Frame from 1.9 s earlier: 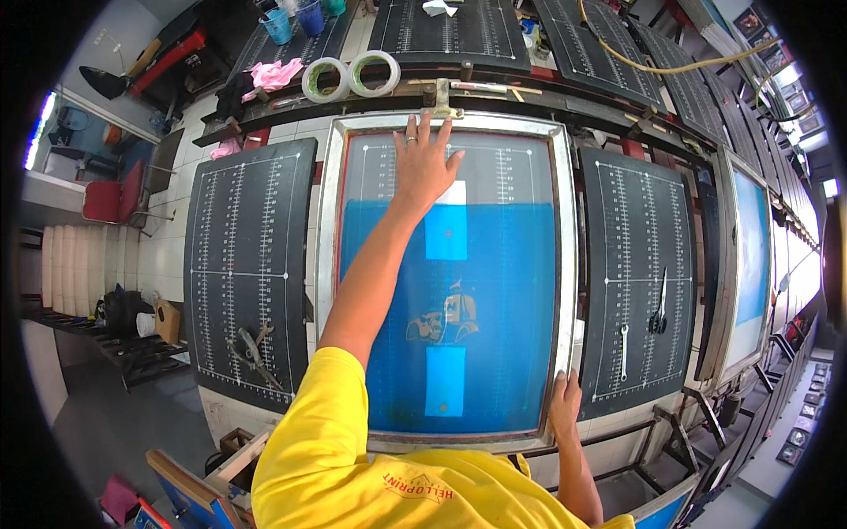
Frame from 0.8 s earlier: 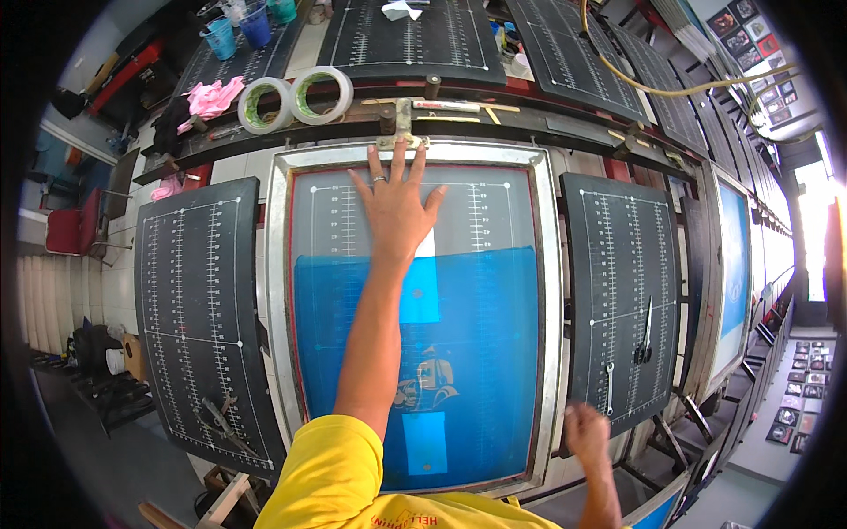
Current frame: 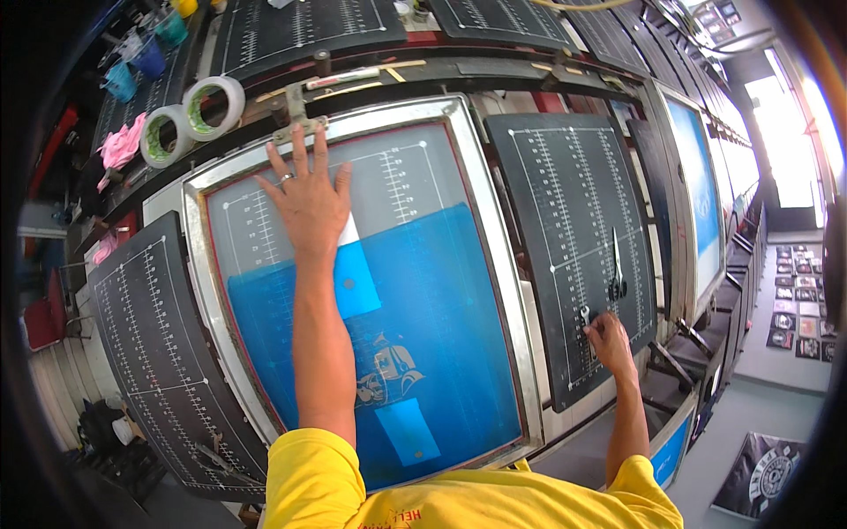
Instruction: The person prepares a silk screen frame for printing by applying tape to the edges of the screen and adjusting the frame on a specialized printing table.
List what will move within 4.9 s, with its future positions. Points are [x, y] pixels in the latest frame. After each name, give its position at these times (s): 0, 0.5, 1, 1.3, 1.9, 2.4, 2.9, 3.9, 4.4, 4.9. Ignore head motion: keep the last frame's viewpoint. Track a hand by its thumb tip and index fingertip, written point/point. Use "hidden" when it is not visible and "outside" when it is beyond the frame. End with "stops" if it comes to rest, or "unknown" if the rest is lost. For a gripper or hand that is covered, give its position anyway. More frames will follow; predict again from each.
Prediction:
small silver wrench: [589, 331] [550, 142] [470, 77] [467, 81] [469, 77] [461, 79] [481, 79] [455, 78] [473, 76] [459, 78]
right hand: [589, 329]/[598, 327] [554, 149]/[552, 137] [460, 84]/[461, 91] [458, 95]/[465, 106] [480, 81]/[485, 80] [473, 79]/[482, 78] [482, 85]/[497, 84] [468, 73]/[476, 71] [477, 79]/[493, 76] [471, 74]/[481, 72]

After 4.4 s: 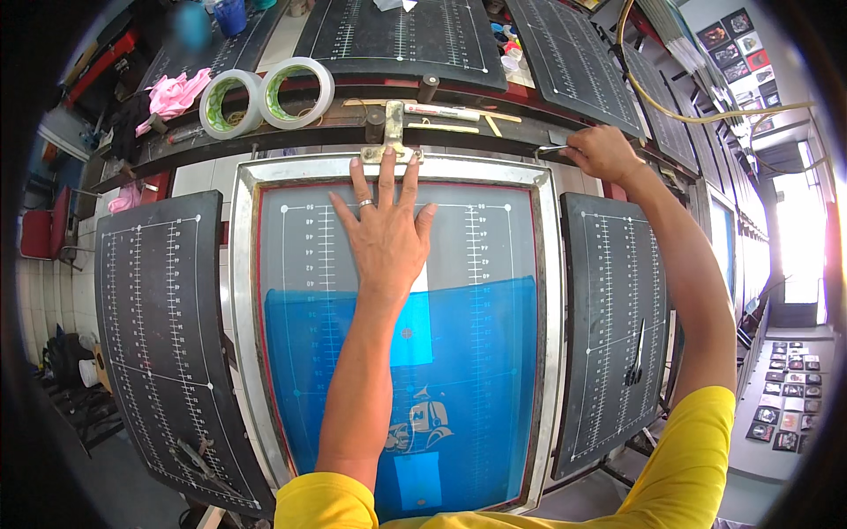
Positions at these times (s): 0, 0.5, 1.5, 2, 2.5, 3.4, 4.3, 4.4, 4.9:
small silver wrench: [561, 148] [550, 147] [547, 147] [564, 154] [564, 149] [555, 146] [559, 148] [556, 147] [538, 149]
right hand: [566, 153]/[579, 154] [564, 147]/[572, 148] [560, 147]/[569, 146] [562, 159]/[575, 161] [567, 155]/[583, 156] [562, 151]/[576, 150] [563, 153]/[579, 153] [564, 152]/[578, 153] [550, 142]/[554, 146]

